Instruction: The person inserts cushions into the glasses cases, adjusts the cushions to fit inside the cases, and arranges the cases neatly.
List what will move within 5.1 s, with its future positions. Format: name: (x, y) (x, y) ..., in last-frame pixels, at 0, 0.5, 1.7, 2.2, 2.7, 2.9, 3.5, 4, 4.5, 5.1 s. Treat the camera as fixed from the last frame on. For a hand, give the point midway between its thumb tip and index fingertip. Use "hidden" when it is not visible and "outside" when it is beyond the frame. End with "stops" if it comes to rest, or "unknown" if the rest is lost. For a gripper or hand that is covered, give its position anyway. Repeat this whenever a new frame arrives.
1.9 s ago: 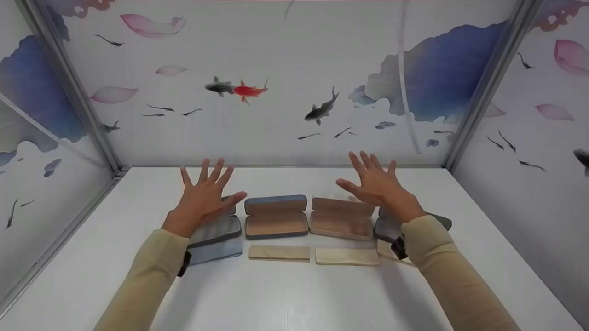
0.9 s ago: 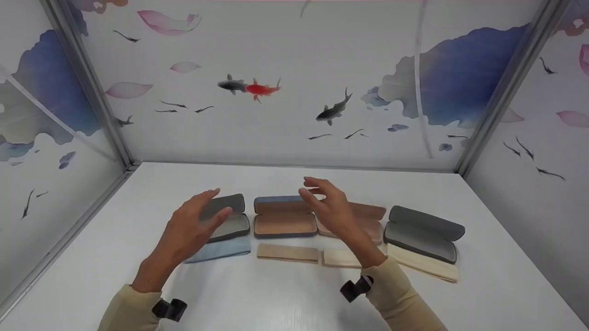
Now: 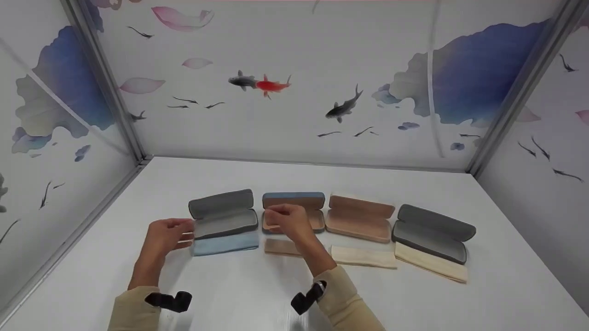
light blue folded cloth: (225, 244) (225, 244) (226, 244) (222, 243) (222, 234) (220, 227) stops
left hand: (198, 224) (195, 240) (203, 248) (197, 243) (196, 234) (195, 229) (196, 226) (199, 223) (201, 225) (199, 228)
right hand: (272, 211) (261, 223) (260, 240) (259, 237) (258, 225) (255, 217) (254, 210) stops

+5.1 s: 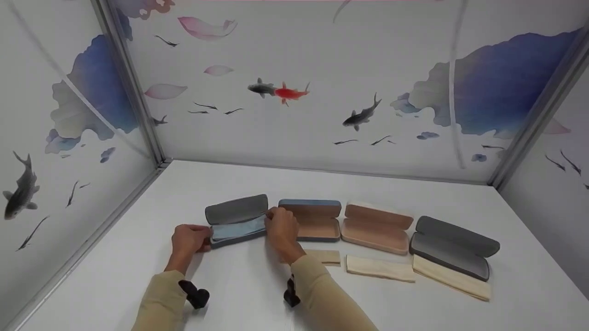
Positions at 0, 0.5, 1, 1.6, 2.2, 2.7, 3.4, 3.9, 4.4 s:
gray glasses case: (238, 219) (228, 221) (229, 221) (229, 222) (229, 223) (230, 224) (230, 228) stops
left hand: (215, 232) (205, 232) (199, 226) (203, 216) (207, 216) (204, 217) (207, 224) (209, 230) (209, 233)
right hand: (271, 217) (263, 221) (267, 214) (264, 199) (262, 202) (265, 204) (263, 213) (259, 223) (262, 222)

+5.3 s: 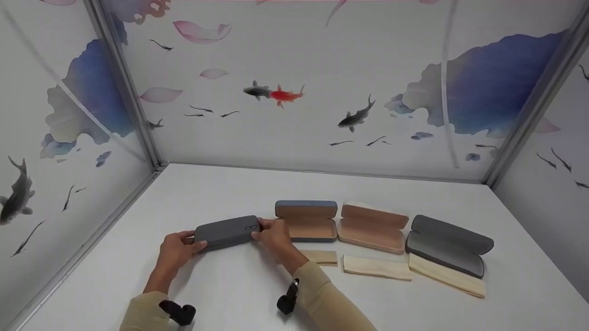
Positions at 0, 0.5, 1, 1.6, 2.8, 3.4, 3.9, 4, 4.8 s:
tan folded cloth: (318, 257) (318, 257) (318, 257) (318, 257) (318, 257) (318, 257) (308, 258) (308, 258) (306, 243)
left hand: (206, 238) (206, 240) (198, 230) (226, 210) (281, 223) (286, 244) (287, 254) (288, 255) (285, 238)
right hand: (260, 226) (259, 226) (263, 217) (289, 203) (338, 231) (334, 249) (334, 254) (334, 255) (334, 236)

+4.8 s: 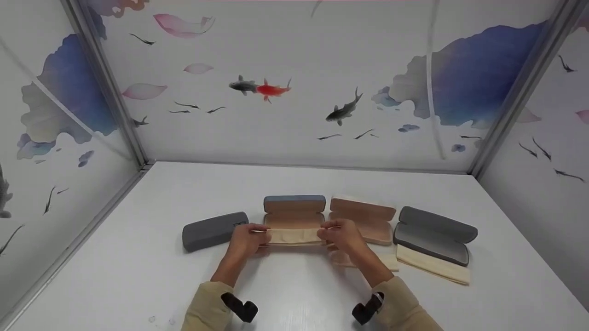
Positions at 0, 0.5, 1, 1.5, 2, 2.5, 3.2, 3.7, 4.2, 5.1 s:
tan folded cloth: (294, 237) (290, 221) (292, 219) (292, 222) (294, 225) (296, 226) (292, 226) stops
left hand: (275, 233) (270, 219) (273, 216) (272, 217) (268, 212) (276, 205) stops
right hand: (323, 230) (321, 217) (321, 215) (321, 217) (327, 211) (328, 208) (322, 205) (321, 202) (315, 206) (320, 199)

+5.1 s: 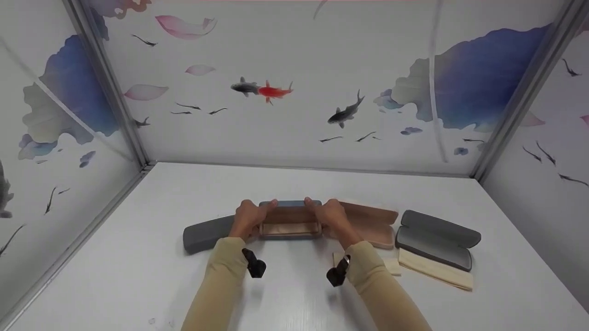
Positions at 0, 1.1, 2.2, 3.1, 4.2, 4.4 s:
left hand: (273, 207) (272, 216) (271, 222) (271, 225) (292, 211) (307, 216)
right hand: (321, 202) (316, 217) (314, 223) (315, 228) (345, 220) (358, 224)

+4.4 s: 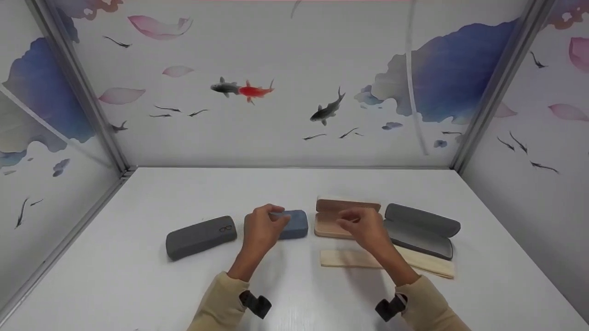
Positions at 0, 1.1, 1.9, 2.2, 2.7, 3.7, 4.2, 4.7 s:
cream folded cloth: (352, 259) (354, 257) (346, 254) (347, 246) (347, 227) stops
left hand: (292, 214) (329, 248) (326, 250) (323, 240) (321, 224) (319, 214) (319, 213) (323, 196)
right hand: (343, 219) (375, 251) (372, 250) (372, 241) (376, 223) (374, 220) (376, 219) (383, 204)

